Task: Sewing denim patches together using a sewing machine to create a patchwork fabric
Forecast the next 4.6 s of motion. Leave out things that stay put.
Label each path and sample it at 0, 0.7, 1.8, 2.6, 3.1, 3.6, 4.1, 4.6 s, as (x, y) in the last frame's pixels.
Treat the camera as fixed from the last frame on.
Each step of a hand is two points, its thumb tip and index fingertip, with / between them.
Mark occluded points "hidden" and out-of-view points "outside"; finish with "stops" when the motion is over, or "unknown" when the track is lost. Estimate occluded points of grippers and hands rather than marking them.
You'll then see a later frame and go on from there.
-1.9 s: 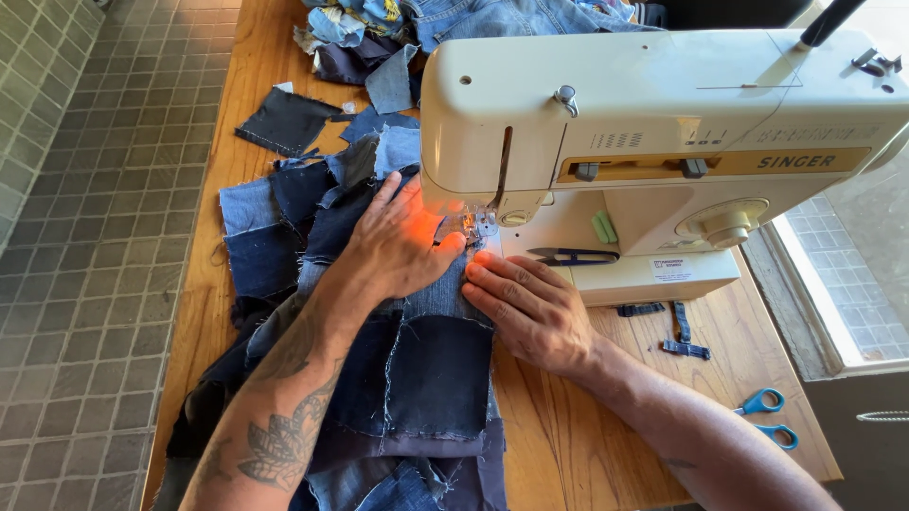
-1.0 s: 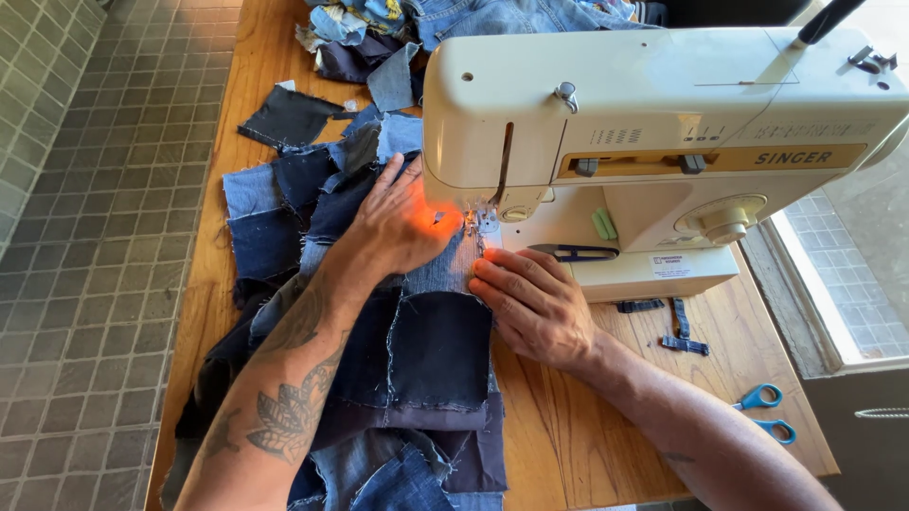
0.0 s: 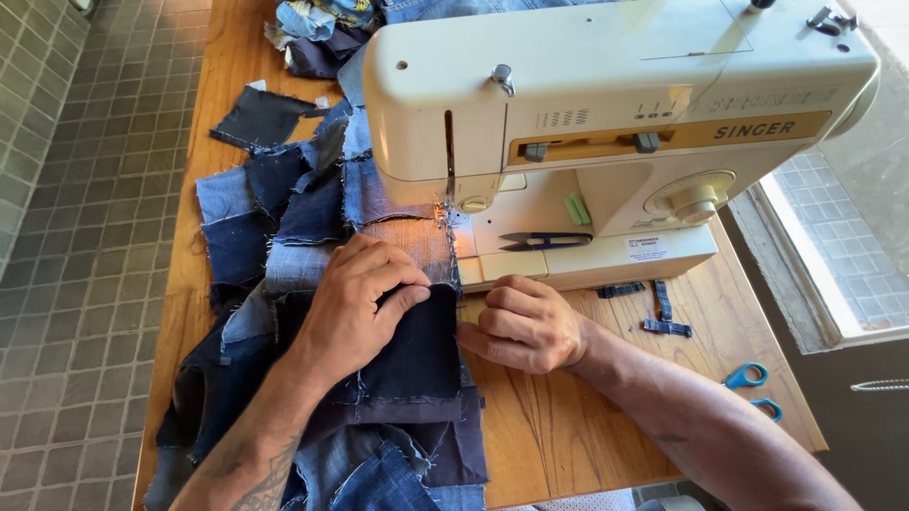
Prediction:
denim patchwork fabric: (327, 315) (337, 312) (328, 357) (333, 349) (324, 357) (326, 352) (329, 348) (332, 346)
right hand: (464, 332)/(465, 336) (464, 326)/(469, 337) (469, 334)/(462, 339) (483, 341)/(488, 345) (485, 337)/(490, 344) (487, 346)/(496, 345) (482, 337)/(485, 338) (473, 387)/(475, 393)

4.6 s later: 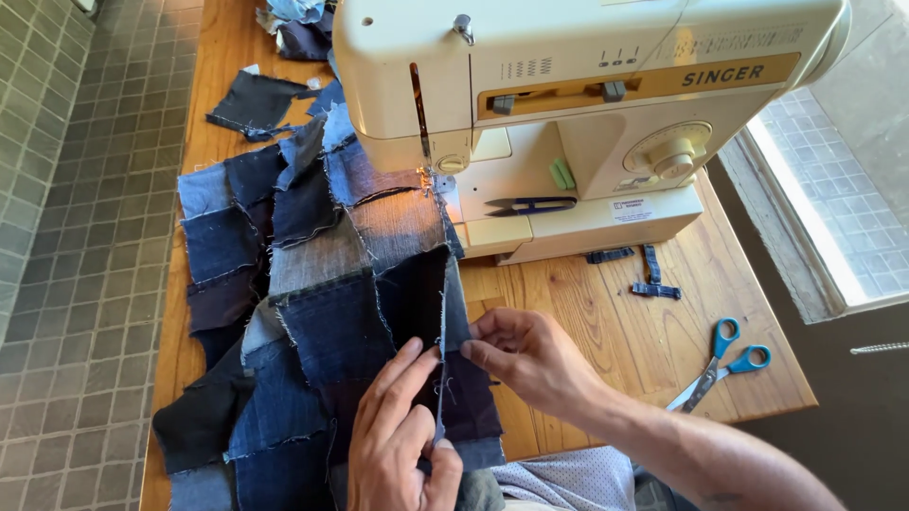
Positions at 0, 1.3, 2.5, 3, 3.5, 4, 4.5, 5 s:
denim patchwork fabric: (321, 309) (318, 317) (315, 307) (313, 305) (315, 307) (312, 309) (312, 300) (312, 292)
left hand: (438, 445)/(428, 457) (485, 435)/(476, 412) (420, 243)/(407, 181) (427, 246)/(409, 179) (434, 245)/(406, 176) (438, 244)/(411, 180) (436, 235)/(413, 152) (441, 224)/(398, 155)
right hand: (460, 350)/(463, 355) (478, 375)/(470, 360) (444, 353)/(454, 373) (446, 353)/(460, 375) (453, 353)/(468, 373) (452, 351)/(469, 371) (451, 340)/(465, 362) (450, 331)/(463, 350)

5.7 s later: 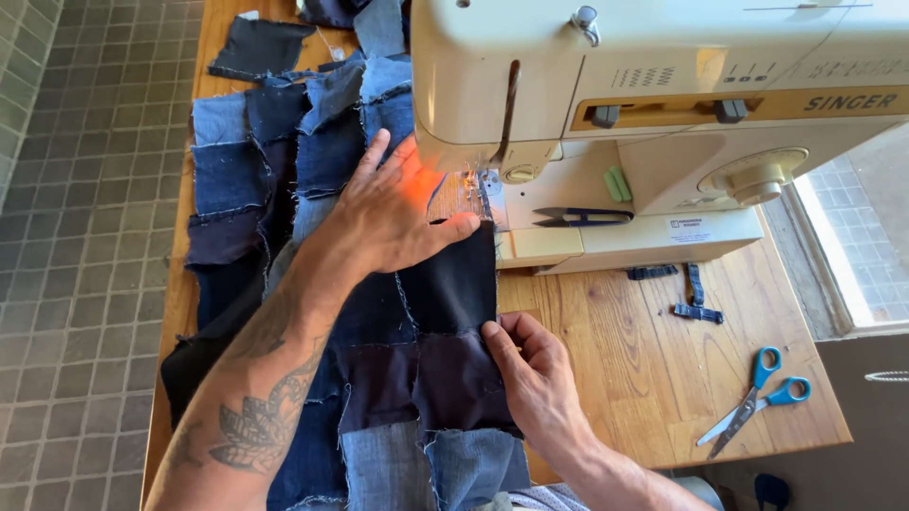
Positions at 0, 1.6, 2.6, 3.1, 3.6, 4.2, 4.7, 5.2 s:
left hand: (477, 219)/(461, 141) (455, 199)/(461, 172) (458, 191)/(460, 153) (458, 188)/(461, 152) (458, 191)/(461, 149) (462, 195)/(458, 171) (463, 191)/(458, 162) (428, 208)/(413, 205)
right hand: (488, 324)/(487, 347) (488, 283)/(483, 301) (869, 197)/(859, 193) outside outside (527, 144)/(522, 137) (521, 128)/(516, 122) (539, 150)/(535, 146)

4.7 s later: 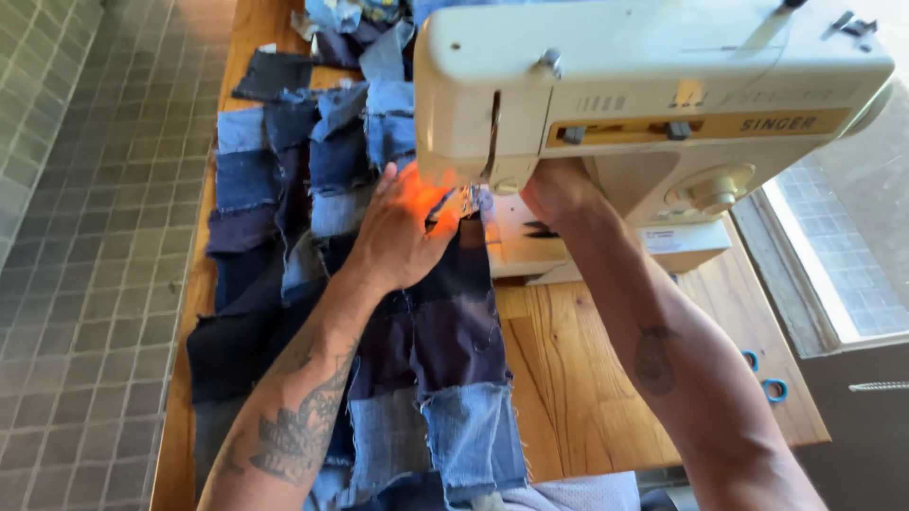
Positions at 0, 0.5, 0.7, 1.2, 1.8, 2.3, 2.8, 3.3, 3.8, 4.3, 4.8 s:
denim patchwork fabric: (352, 295) (343, 301) (338, 302) (339, 302) (331, 303) (328, 307) (328, 307) (325, 317) (309, 340) stops
dark blue thread snips: (547, 230) (547, 230) (547, 230) (565, 235) (569, 240) (477, 247) (450, 237) (519, 344) (532, 341) (543, 338) (543, 338)
left hand: (460, 216)/(456, 192) (429, 231)/(415, 229) (418, 232)/(403, 235) (437, 231)/(413, 215) (406, 212)/(403, 215) (361, 215)/(367, 223) (367, 217)/(367, 222) (404, 257)/(388, 236) (363, 305)/(367, 262) (358, 330)/(373, 265) (362, 266)/(364, 250)
right hand: (510, 161)/(506, 157) (526, 181)/(523, 177) (531, 196)/(527, 193) (575, 233)/(563, 227) (561, 252)/(565, 256) (472, 255)/(470, 236) (444, 240)/(450, 238) (513, 349)/(504, 334) (379, 280)/(377, 255) (374, 288)/(368, 261) (364, 316)/(365, 317)

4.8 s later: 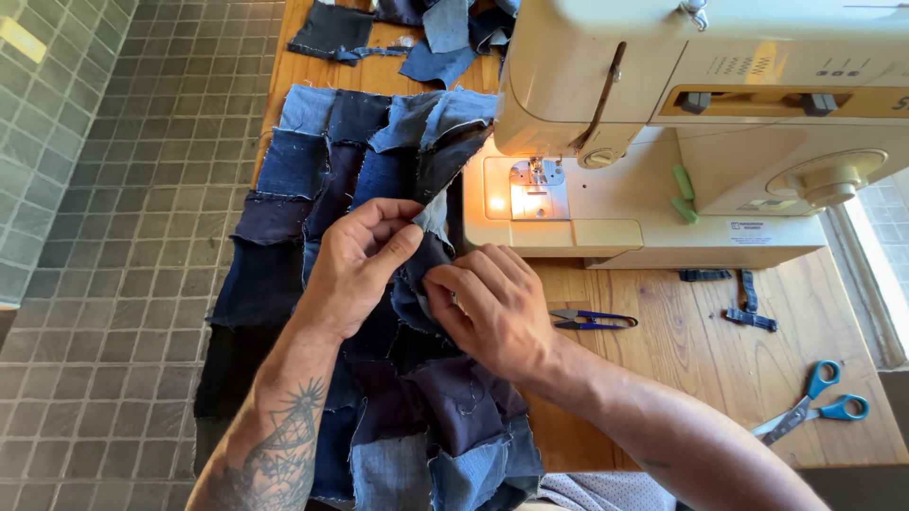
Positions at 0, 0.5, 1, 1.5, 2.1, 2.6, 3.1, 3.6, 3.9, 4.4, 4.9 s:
denim patchwork fabric: (366, 295) (368, 292) (367, 293) (367, 292) (371, 298) (373, 316) (367, 316) (366, 313) (363, 321) (365, 315) (366, 310)
dark blue thread snips: (592, 321) (592, 321) (592, 321) (592, 321) (592, 321) (592, 321) (592, 321) (576, 303) (523, 298) (453, 272) (449, 276)
left hand: (424, 225)/(426, 209) (420, 240)/(424, 226) (419, 245)/(416, 241) (420, 242)/(423, 247) (436, 243)/(453, 255) (457, 302)/(457, 302) (433, 293)/(428, 291) (408, 268)/(406, 274) (427, 275)/(424, 281) (399, 266)/(400, 276) (393, 265)/(395, 275)
right hand: (428, 277)/(429, 278) (447, 272)/(440, 250) (432, 334)/(443, 339) (478, 481)/(503, 476) (430, 309)/(441, 317) (471, 312)/(473, 313) (507, 361)/(509, 360) (575, 308)/(573, 308) (519, 306)/(501, 301) (449, 280)/(448, 255) (451, 278)/(446, 260)

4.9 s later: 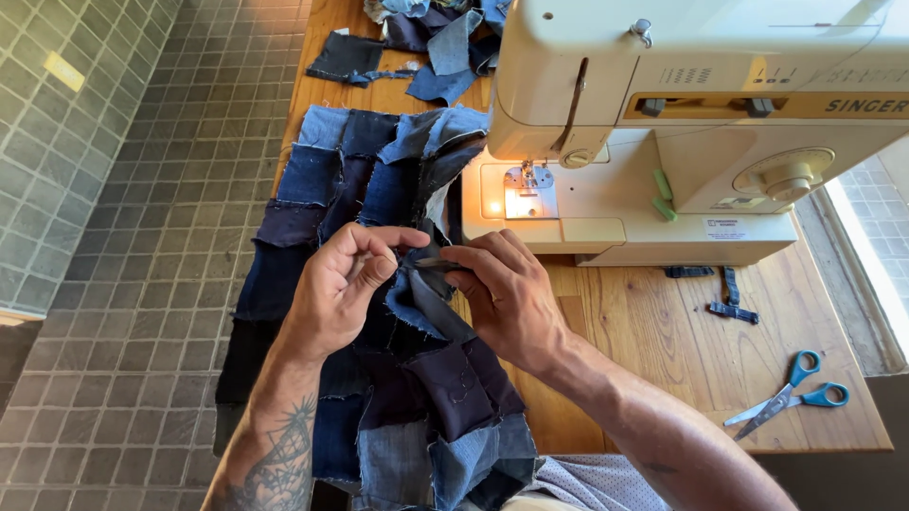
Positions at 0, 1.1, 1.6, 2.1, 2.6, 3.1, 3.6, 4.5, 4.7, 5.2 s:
dark blue thread snips: (440, 264) (484, 272) (609, 320) (638, 322) (638, 322) (638, 322) (638, 322) (638, 322) (638, 322) hidden
thin strand of thread: hidden hidden hidden (697, 179) (654, 154) (658, 164) (645, 149) (644, 212) (626, 233) (596, 228)
left hand: (393, 257)/(394, 267) (418, 272)/(416, 277) (592, 377)/(591, 382) (664, 178)/(646, 170) (623, 164)/(628, 172) (652, 210)/(675, 181) (617, 207)/(613, 196) (550, 287)/(534, 301) (605, 188)/(602, 209) (636, 141)/(649, 164)
right hand: (443, 267)/(438, 251) (487, 281)/(486, 261) (615, 331)/(604, 303) (734, 193)/(728, 187) (681, 159)/(666, 156) (662, 158)/(652, 161) (661, 150)/(649, 152) (659, 206)/(664, 223) (636, 237)/(633, 244) (572, 258)/(595, 288)

